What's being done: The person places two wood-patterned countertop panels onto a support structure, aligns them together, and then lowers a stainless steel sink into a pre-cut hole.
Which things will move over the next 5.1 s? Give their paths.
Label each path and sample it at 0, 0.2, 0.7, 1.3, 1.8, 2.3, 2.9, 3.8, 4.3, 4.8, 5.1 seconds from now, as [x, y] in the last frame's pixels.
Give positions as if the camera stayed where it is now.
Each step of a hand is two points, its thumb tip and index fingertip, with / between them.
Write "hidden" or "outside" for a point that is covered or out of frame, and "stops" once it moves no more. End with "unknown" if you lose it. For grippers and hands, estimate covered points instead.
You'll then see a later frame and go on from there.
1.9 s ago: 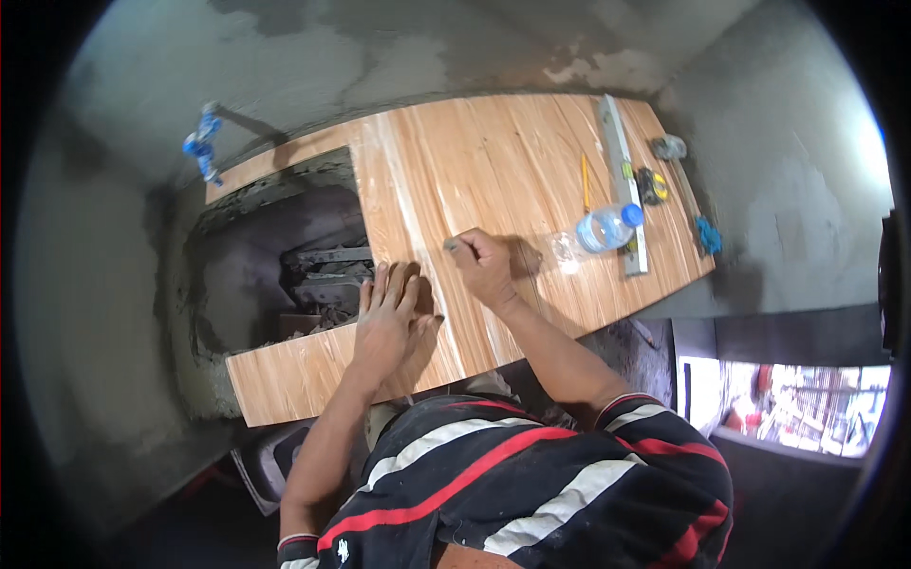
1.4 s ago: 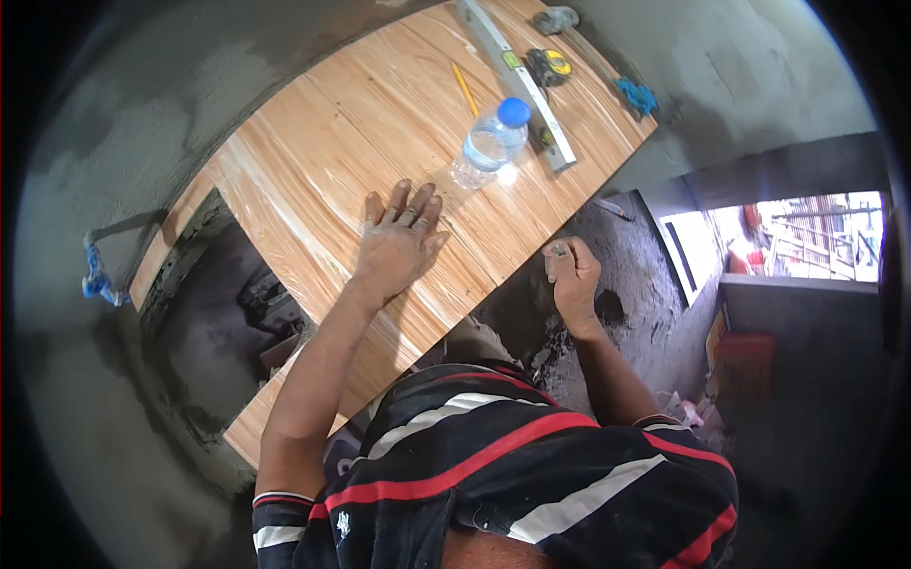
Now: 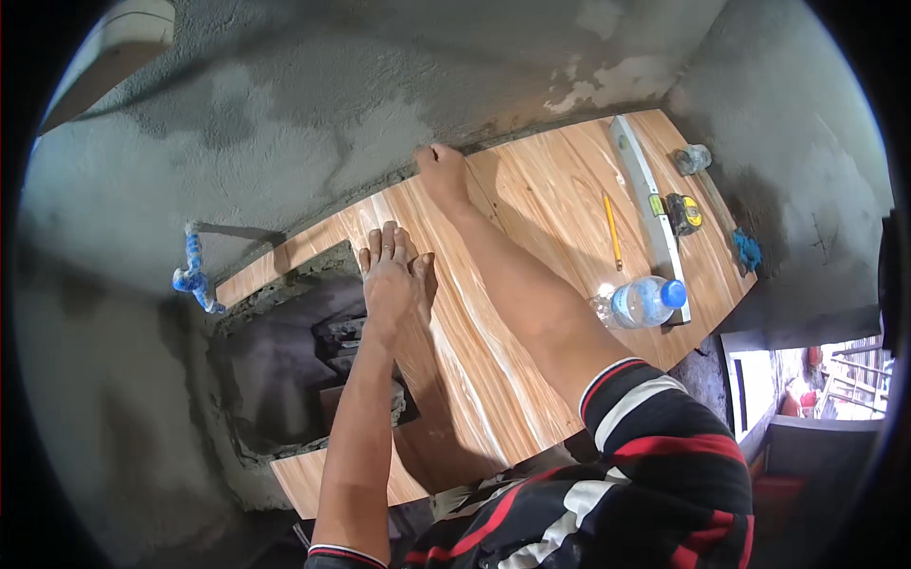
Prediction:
left hand: [416, 257]/[392, 231] [417, 260]/[394, 232] [444, 285]/[425, 252] [530, 556]/[560, 521] [368, 456]/[374, 434] [342, 270]/[346, 274] [340, 278]/[342, 280] [322, 564]/[325, 563] [324, 557]/[326, 557] [339, 542]/[343, 543] [362, 511]/[362, 517]
right hand: [418, 149]/[424, 162] [417, 152]/[422, 165] [436, 361]/[445, 360] [581, 527]/[578, 523] [585, 510]/[582, 515] [568, 501]/[567, 510] [520, 487]/[520, 498] [331, 246]/[343, 244] [291, 267]/[296, 268] [216, 351]/[212, 358] [454, 491]/[444, 493]

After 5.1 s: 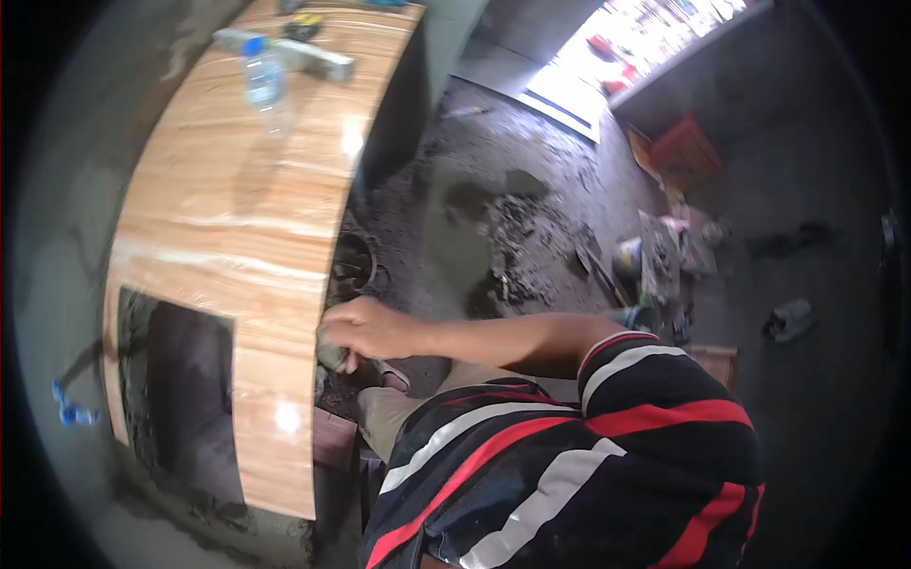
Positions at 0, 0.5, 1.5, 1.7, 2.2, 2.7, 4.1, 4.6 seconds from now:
stainless steel sink: [370, 481] [370, 481] [370, 481] [370, 481] [396, 494] [411, 465] [442, 350] [219, 344]
left hand: [388, 468]/[395, 472] [402, 420]/[402, 430] [415, 401]/[417, 366] [403, 458]/[400, 435] [410, 553]/[409, 559] [422, 513]/[417, 511] [437, 533]/[431, 521] outside
right hand: [322, 333]/[327, 349] [598, 232]/[598, 226] [442, 399]/[439, 393] [412, 386]/[386, 366] [489, 333]/[486, 319] [437, 471]/[430, 455] [564, 332]/[543, 321] [213, 246]/[201, 223]

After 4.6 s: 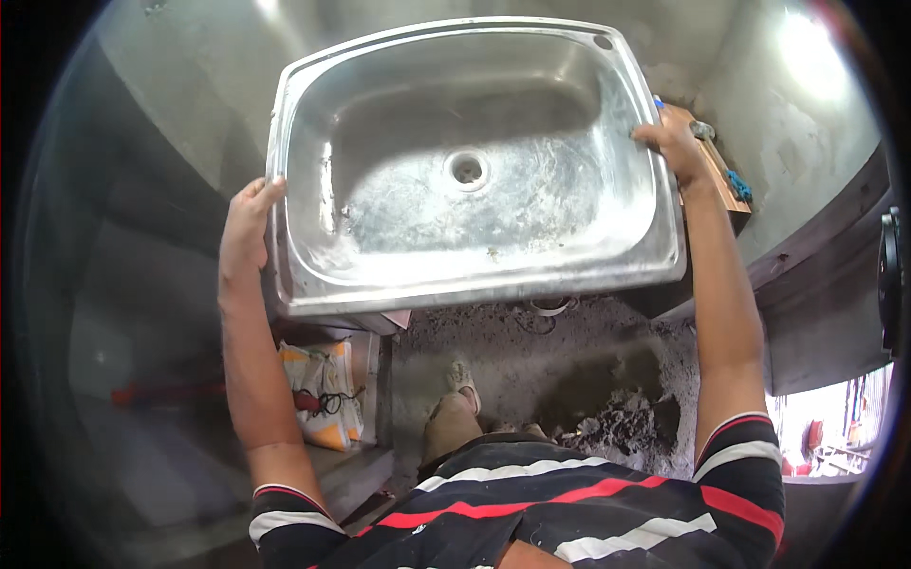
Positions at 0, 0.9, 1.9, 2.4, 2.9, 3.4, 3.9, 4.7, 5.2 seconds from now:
stainless steel sink: [470, 168] [427, 96] [436, 110] [435, 108] [436, 114] [450, 121] [440, 128] stops
left hand: [281, 180]/[286, 189] [293, 132]/[294, 135] [303, 152]/[304, 158] [304, 153]/[305, 158] [299, 155]/[298, 161] [297, 142]/[297, 149] [288, 149]/[283, 157] [300, 155]/[290, 153] [296, 157]/[280, 152]
right hand: [638, 129]/[635, 120] [558, 84]/[555, 80] [546, 96]/[540, 88] [545, 96]/[541, 86] [539, 90]/[537, 90] [537, 87]/[537, 82] [525, 98]/[528, 100] [526, 104]/[540, 99] [528, 106]/[539, 101]

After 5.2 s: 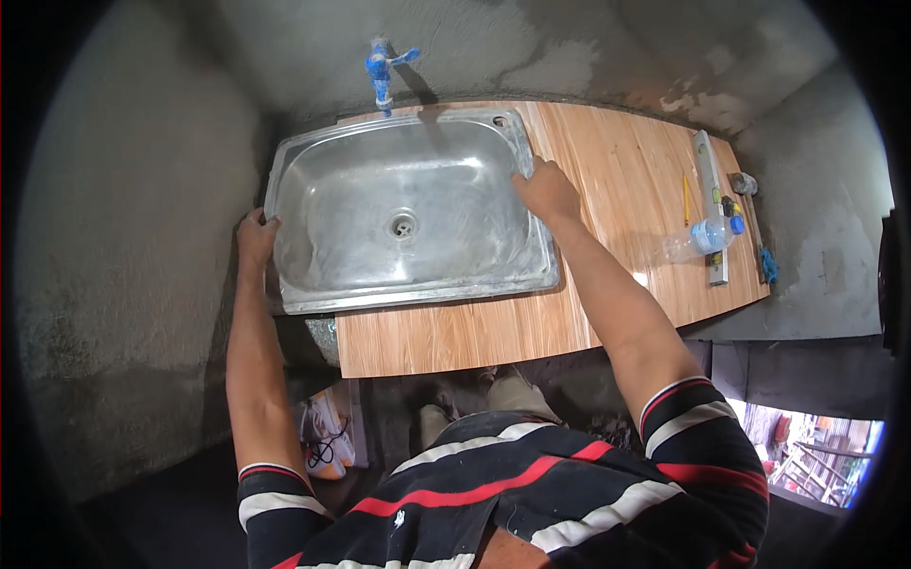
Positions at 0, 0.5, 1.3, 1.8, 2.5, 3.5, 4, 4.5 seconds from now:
left hand: [275, 216]/[262, 206] [280, 218]/[263, 210] [290, 229]/[271, 208] [293, 228]/[273, 208] [294, 228]/[275, 207] [293, 228]/[275, 208] [292, 229]/[274, 208] [304, 233]/[280, 217]
right hand: [525, 177]/[541, 168] [517, 180]/[542, 160] [524, 197]/[536, 163] [526, 196]/[534, 164] [526, 196]/[537, 162] [526, 198]/[535, 166] [526, 196]/[532, 166] [562, 194]/[579, 175]

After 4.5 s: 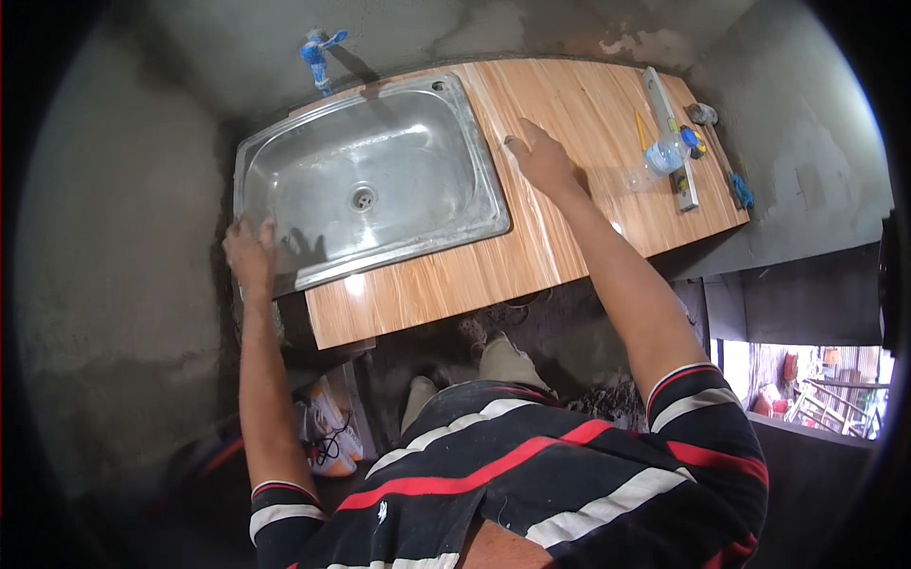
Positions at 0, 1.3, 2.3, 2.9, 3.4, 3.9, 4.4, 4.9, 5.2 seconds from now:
left hand: [266, 225]/[242, 215] [334, 237]/[321, 238] [259, 251]/[245, 224] [259, 249]/[245, 223] [260, 252]/[244, 224] [259, 249]/[245, 224] [275, 242]/[252, 222] [283, 238]/[262, 225] [266, 236]/[244, 221]
right hand: [512, 140]/[527, 122] [461, 131]/[464, 102] [457, 117]/[462, 89] [461, 116]/[464, 88] [461, 117]/[463, 89] [454, 114]/[462, 86] [445, 128]/[456, 97] [444, 138]/[453, 107] [447, 118]/[458, 89]

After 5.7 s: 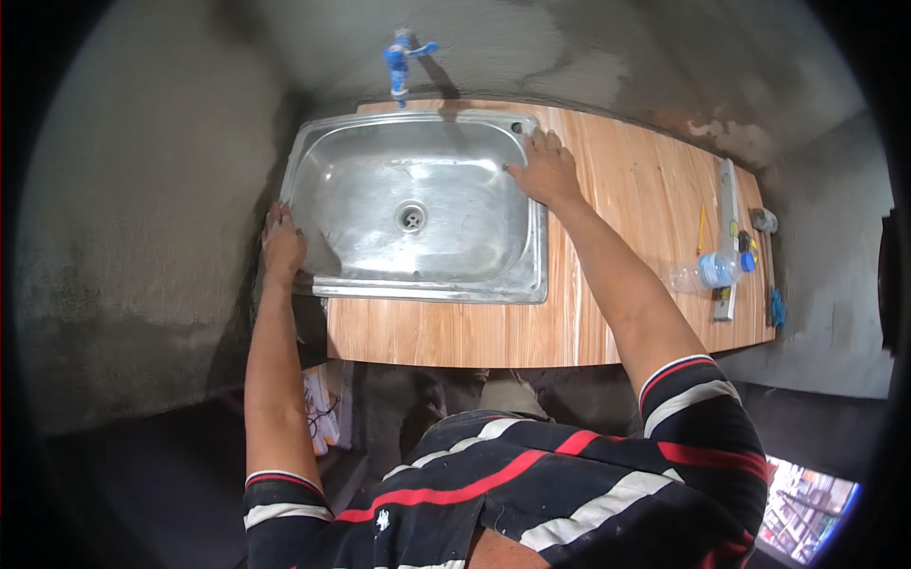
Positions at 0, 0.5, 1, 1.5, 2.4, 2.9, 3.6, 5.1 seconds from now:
left hand: [293, 229]/[282, 204] [429, 313]/[414, 269] [487, 377]/[502, 333] [568, 231]/[557, 216] [572, 126]/[568, 115] [572, 128]/[569, 115] [569, 119]/[563, 102] [609, 169]/[600, 148]
right hand: [514, 163]/[532, 133] [596, 359]/[601, 336] [545, 487]/[545, 484] [598, 433]/[592, 441] [625, 363]/[616, 372] [622, 364]/[616, 372] [620, 357]/[613, 371] [629, 390]/[622, 400]

